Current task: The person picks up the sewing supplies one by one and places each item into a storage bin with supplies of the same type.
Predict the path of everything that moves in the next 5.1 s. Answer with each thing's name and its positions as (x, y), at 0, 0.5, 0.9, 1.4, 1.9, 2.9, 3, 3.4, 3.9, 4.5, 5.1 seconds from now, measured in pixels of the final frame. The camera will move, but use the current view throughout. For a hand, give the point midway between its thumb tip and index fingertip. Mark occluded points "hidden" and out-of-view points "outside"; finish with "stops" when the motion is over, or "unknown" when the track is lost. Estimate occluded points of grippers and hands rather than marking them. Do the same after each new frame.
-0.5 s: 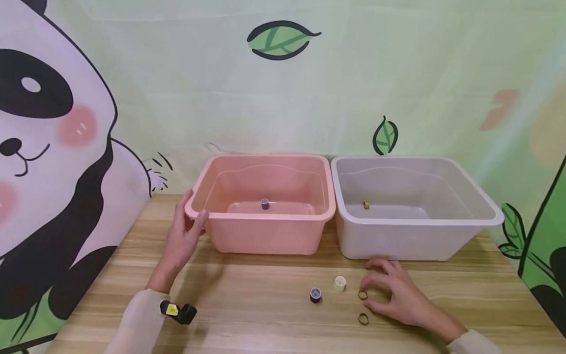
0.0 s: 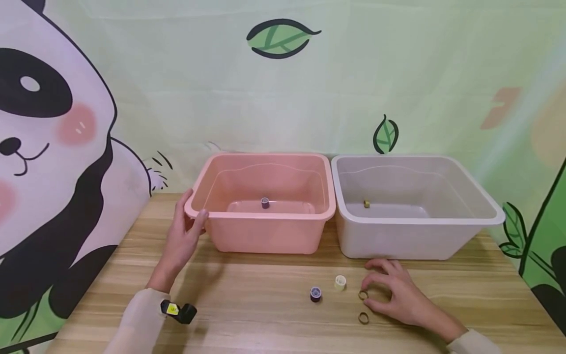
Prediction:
brass thimble ring: (363, 295) (364, 294) (369, 290) (367, 290) (369, 286) (385, 213) (385, 209) (387, 195) (390, 183) (392, 174) (389, 170)
right hand: (354, 287) (355, 286) (360, 282) (359, 282) (360, 279) (376, 213) (376, 209) (378, 196) (380, 186) (381, 176) (377, 171)

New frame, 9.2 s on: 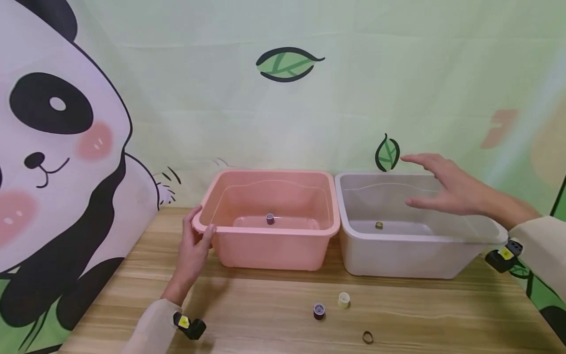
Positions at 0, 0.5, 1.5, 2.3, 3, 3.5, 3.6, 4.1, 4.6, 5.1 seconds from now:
right hand: (391, 180) (392, 189) (398, 213) (396, 244) (391, 267) (378, 281) (374, 283) (364, 295) (359, 305) (355, 316)

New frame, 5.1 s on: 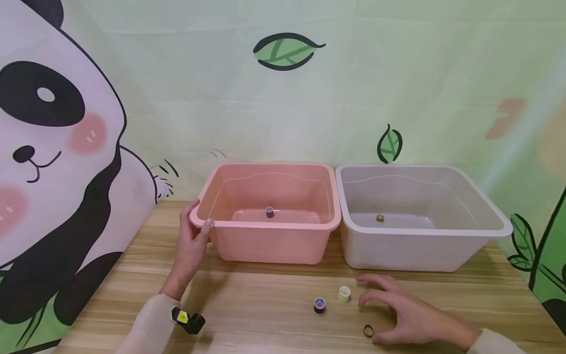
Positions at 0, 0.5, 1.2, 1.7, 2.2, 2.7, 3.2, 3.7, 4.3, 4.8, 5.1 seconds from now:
brass thimble ring: (368, 331) (367, 326) (366, 324) (366, 324) (369, 320) (374, 305) (377, 301) (383, 297) (391, 282) (395, 254) (392, 235)
right hand: (355, 311) (353, 315) (354, 315) (354, 314) (358, 309) (362, 297) (366, 294) (371, 289) (378, 276) (383, 249) (381, 231)

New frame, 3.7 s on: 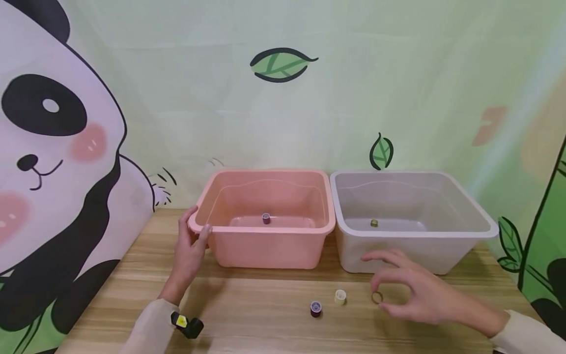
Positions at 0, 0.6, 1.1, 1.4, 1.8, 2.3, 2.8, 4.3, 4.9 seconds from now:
brass thimble ring: (377, 297) (383, 282) (386, 254) (384, 236) (380, 220) (379, 205) (382, 192) (384, 181) (379, 202)
right hand: (366, 290) (372, 277) (376, 250) (373, 233) (370, 220) (370, 206) (371, 194) (370, 183) (371, 182)

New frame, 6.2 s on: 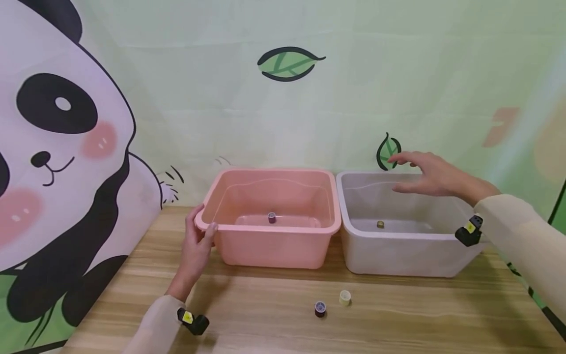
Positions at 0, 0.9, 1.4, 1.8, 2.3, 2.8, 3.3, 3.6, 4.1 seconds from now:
right hand: (379, 174) (382, 183) (383, 199) (378, 217) (369, 241) (363, 259) (353, 277) (348, 280) (342, 286)

